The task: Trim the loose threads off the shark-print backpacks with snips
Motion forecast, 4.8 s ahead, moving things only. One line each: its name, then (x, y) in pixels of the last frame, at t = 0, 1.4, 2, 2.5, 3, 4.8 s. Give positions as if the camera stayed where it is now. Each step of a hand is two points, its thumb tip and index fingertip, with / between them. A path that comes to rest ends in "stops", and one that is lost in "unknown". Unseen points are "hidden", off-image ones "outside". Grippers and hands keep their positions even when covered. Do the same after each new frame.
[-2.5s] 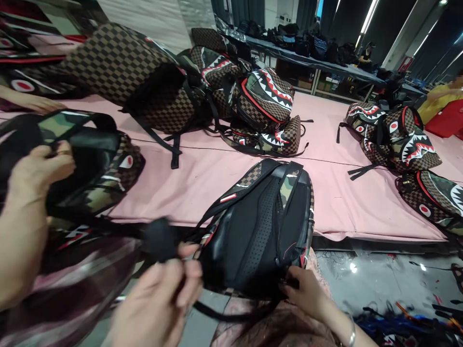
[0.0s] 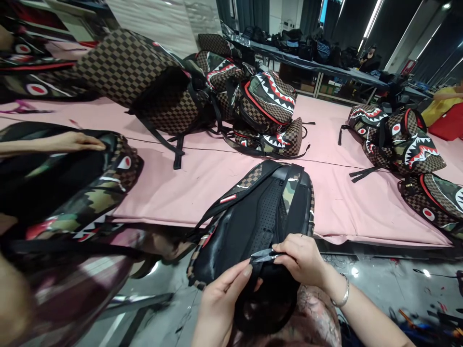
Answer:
checkered shark-print backpack with black back panel: (255, 227) (257, 228) (264, 231) (261, 227) (258, 226) (246, 232)
thread snips: (266, 255) (267, 257) (326, 231) (310, 252) (299, 251) hidden
left hand: (254, 269)/(254, 262) (248, 269)/(247, 262) (217, 257)/(214, 251) (293, 251)/(284, 261) (287, 242)/(278, 248) (289, 252)/(292, 249)
right hand: (275, 260)/(272, 253) (276, 256)/(275, 255) (313, 234)/(315, 248) (302, 252)/(299, 253) (304, 250)/(289, 243) unknown

